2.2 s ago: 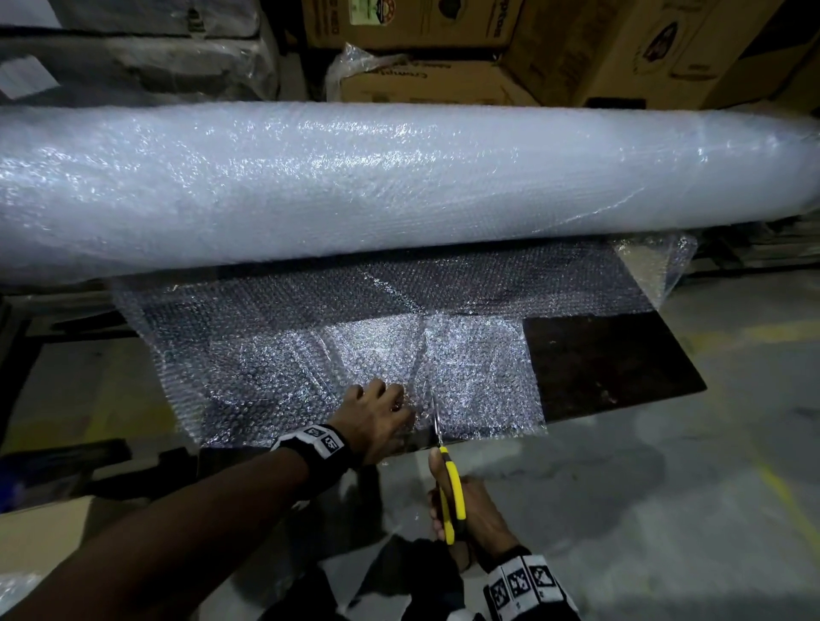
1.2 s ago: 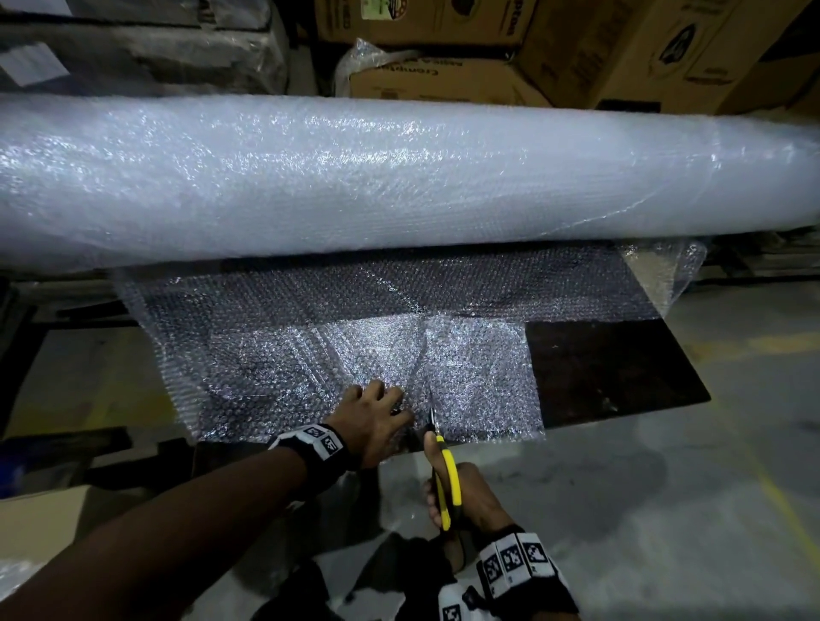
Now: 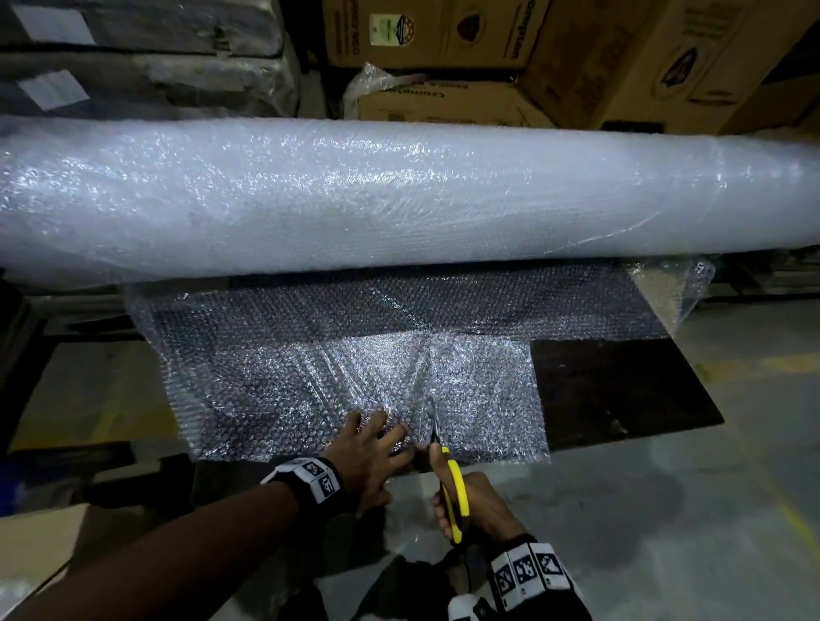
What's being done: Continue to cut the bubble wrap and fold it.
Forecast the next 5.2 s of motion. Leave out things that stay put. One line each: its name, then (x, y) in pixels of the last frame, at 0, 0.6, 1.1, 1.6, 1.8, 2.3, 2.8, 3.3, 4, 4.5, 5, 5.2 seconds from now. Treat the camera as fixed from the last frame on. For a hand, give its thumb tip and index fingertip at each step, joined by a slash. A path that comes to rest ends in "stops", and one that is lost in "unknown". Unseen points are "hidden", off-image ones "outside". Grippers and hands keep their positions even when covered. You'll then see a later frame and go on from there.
yellow-handled scissors: (450, 470) (459, 471) (459, 473) (460, 472) (457, 468) (458, 462) (457, 451) (454, 440) (454, 438) (458, 440) (454, 432) (452, 429)
left hand: (390, 495)/(412, 438) (399, 541)/(426, 477) (419, 495)/(418, 454) (428, 494)/(427, 448) (422, 496)/(425, 453) (416, 494)/(422, 455) (417, 495)/(425, 456) (416, 498)/(422, 461) (423, 510)/(426, 467) (425, 523)/(433, 470) (428, 542)/(429, 480) (425, 543)/(426, 485)
right hand: (428, 444)/(435, 504) (443, 435)/(445, 491) (441, 442)/(443, 505) (442, 441)/(443, 502) (439, 437)/(437, 497) (440, 432)/(439, 488) (437, 419)/(438, 477) (434, 411)/(437, 470) (431, 410)/(439, 469) (441, 409)/(444, 469) (435, 411)/(443, 463) (428, 401)/(434, 461)

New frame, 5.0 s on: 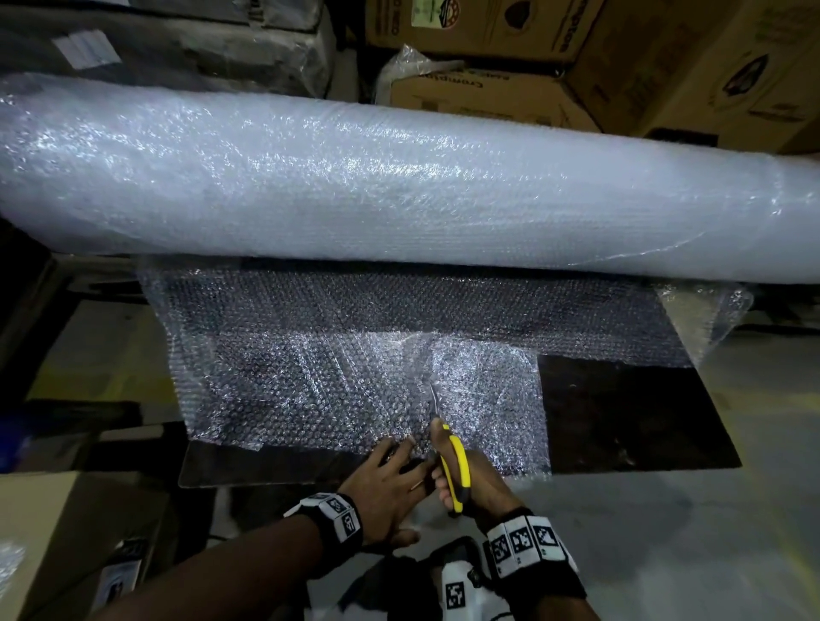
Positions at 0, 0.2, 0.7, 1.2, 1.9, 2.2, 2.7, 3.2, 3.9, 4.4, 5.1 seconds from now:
yellow-handled scissors: (450, 446) (448, 442) (447, 435) (459, 449) (474, 475) (469, 458) (468, 467) (449, 464) (446, 438) (445, 435) (446, 431)
left hand: (410, 552)/(420, 488) (407, 553)/(415, 493) (403, 553)/(414, 495) (413, 492)/(416, 471) (407, 454)/(403, 442) (403, 455)/(406, 435) (401, 445)/(401, 426) (405, 435)/(399, 419) (404, 443)/(398, 431) (407, 444)/(399, 433) (408, 450)/(404, 437)
right hand: (432, 421)/(435, 475) (427, 411)/(426, 472) (434, 403)/(424, 466) (450, 417)/(439, 478) (437, 503)/(447, 505) (445, 496)/(453, 505) (457, 478)/(441, 498) (448, 454)/(424, 490) (434, 420)/(423, 466) (430, 415)/(424, 461) (430, 407)/(424, 459)

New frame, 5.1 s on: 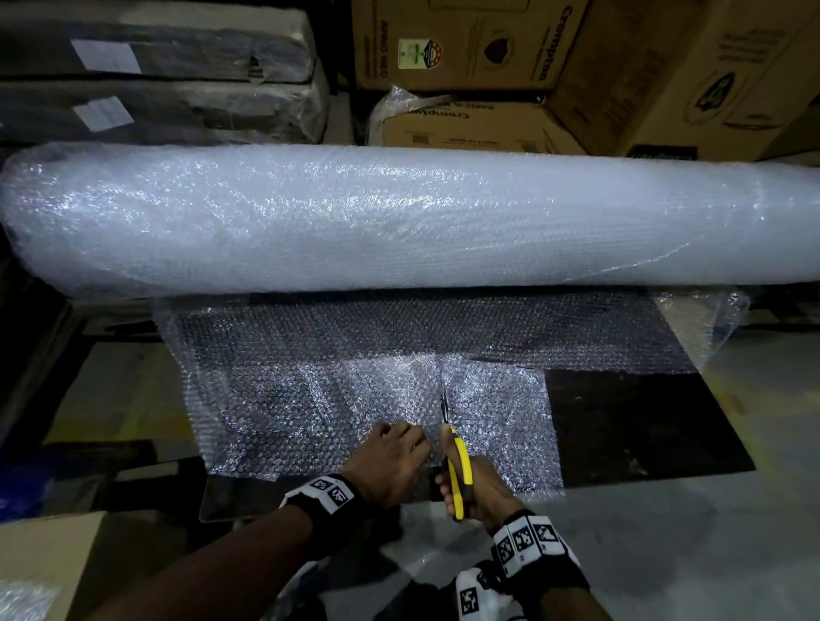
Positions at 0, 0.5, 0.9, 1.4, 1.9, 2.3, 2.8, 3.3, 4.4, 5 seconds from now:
yellow-handled scissors: (456, 451) (456, 444) (456, 437) (455, 430) (456, 422) (454, 417) (460, 423) (463, 417) (460, 409) (457, 400)
left hand: (420, 471)/(416, 459) (419, 476)/(416, 461) (422, 473)/(417, 462) (421, 479)/(419, 461) (420, 478)/(421, 458) (423, 476)/(421, 461) (419, 477)/(418, 463) (431, 492)/(440, 470) (419, 557)/(439, 505) (414, 556)/(448, 497)
right hand: (439, 428)/(437, 480) (437, 425)/(440, 477) (436, 419)/(438, 469) (439, 410)/(441, 465) (442, 401)/(441, 452) (435, 394)/(434, 447) (445, 399)/(444, 450) (455, 392)/(450, 443) (453, 381)/(444, 433) (446, 375)/(442, 428)

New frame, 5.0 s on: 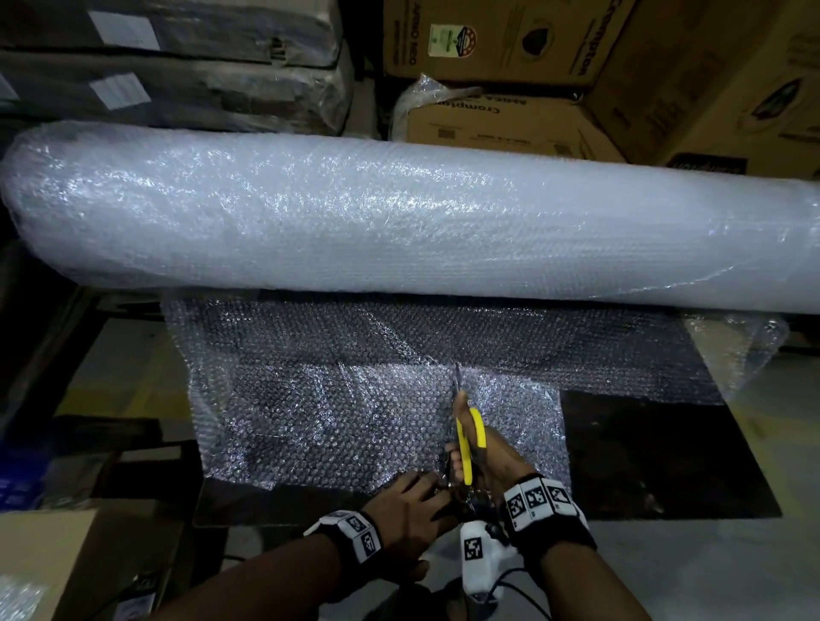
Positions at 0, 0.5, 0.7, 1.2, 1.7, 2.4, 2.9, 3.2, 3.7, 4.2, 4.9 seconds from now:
yellow-handled scissors: (466, 421) (468, 418) (467, 417) (468, 418) (472, 428) (559, 444) (618, 441) (629, 445) (634, 448) stops
left hand: (410, 581)/(449, 520) (413, 580)/(445, 523) (415, 580)/(446, 525) (410, 583)/(443, 526) (409, 579)/(444, 523) (440, 550)/(459, 510) (536, 518)/(532, 465) (558, 513)/(541, 454) (563, 520)/(546, 466) (523, 499)/(507, 453) (499, 523)/(492, 468)
right hand: (457, 394)/(449, 448) (454, 386)/(442, 441) (451, 394)/(442, 435) (452, 395)/(446, 448) (463, 399)/(449, 456) (529, 445)/(545, 470) (615, 461)/(641, 482) (642, 475)/(653, 461) (650, 473)/(663, 465) (607, 463)/(617, 472) (551, 454)/(569, 479)

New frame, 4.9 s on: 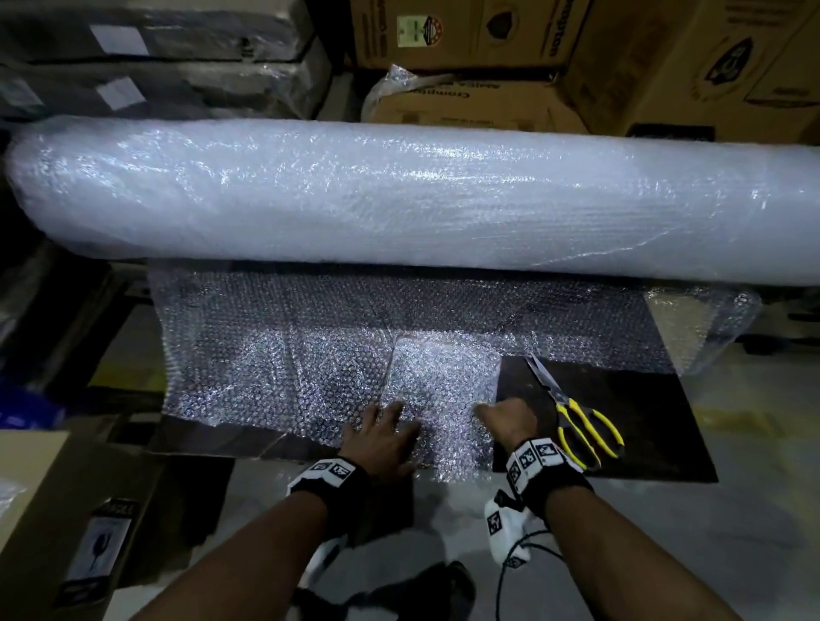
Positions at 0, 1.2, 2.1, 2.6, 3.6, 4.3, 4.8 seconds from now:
cut rectangle of bubble wrap: (441, 405) (455, 406) (406, 387) (323, 369) (330, 383) stops
left hand: (416, 466)/(419, 420) (369, 401)/(391, 341) (295, 434)/(298, 388) (230, 322)/(262, 359) (282, 361)/(276, 364) stops
right hand: (474, 409)/(488, 432) (500, 408)/(503, 423) (435, 366)/(434, 371) (367, 360)/(371, 365) (371, 383)/(373, 384) stops

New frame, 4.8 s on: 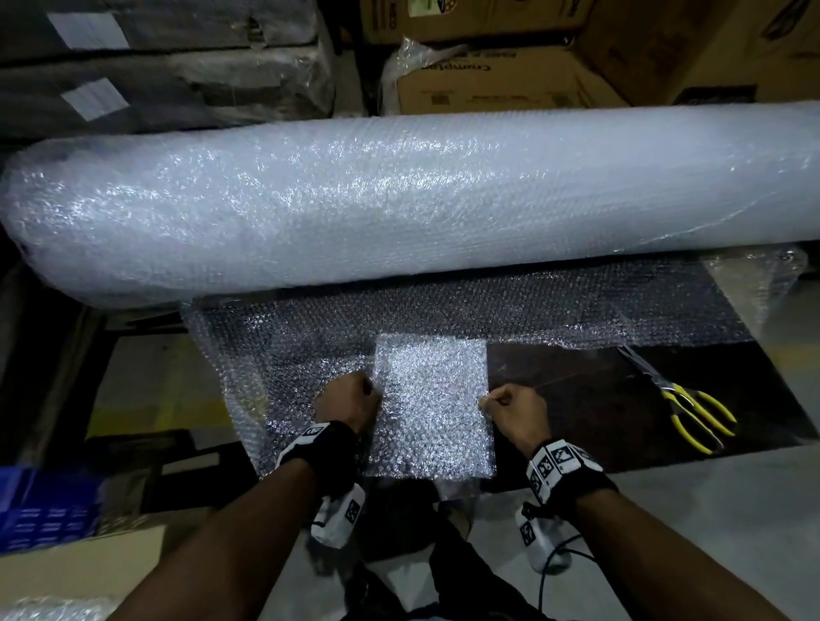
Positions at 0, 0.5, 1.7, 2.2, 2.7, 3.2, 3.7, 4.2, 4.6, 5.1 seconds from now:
yellow-handled scissors: (676, 396) (676, 396) (676, 396) (676, 396) (682, 401) (659, 393) (578, 329) (566, 339) (558, 338) (537, 336)
left hand: (380, 391)/(371, 398) (407, 420)/(420, 350) (403, 451)/(401, 410) (509, 467)/(498, 428) (612, 453)/(586, 419) (579, 435)/(548, 417) (497, 372)/(477, 359) (480, 359)/(466, 354) (472, 358)/(462, 354) (489, 360)/(475, 356)
right hand: (479, 401)/(485, 406) (467, 391)/(455, 351) (461, 419)/(456, 395) (643, 406)/(640, 404) (707, 433)/(716, 421) (696, 414)/(685, 422) (602, 335)/(583, 353) (577, 336)/(585, 364) (573, 333)/(577, 364) (540, 338)/(561, 355)

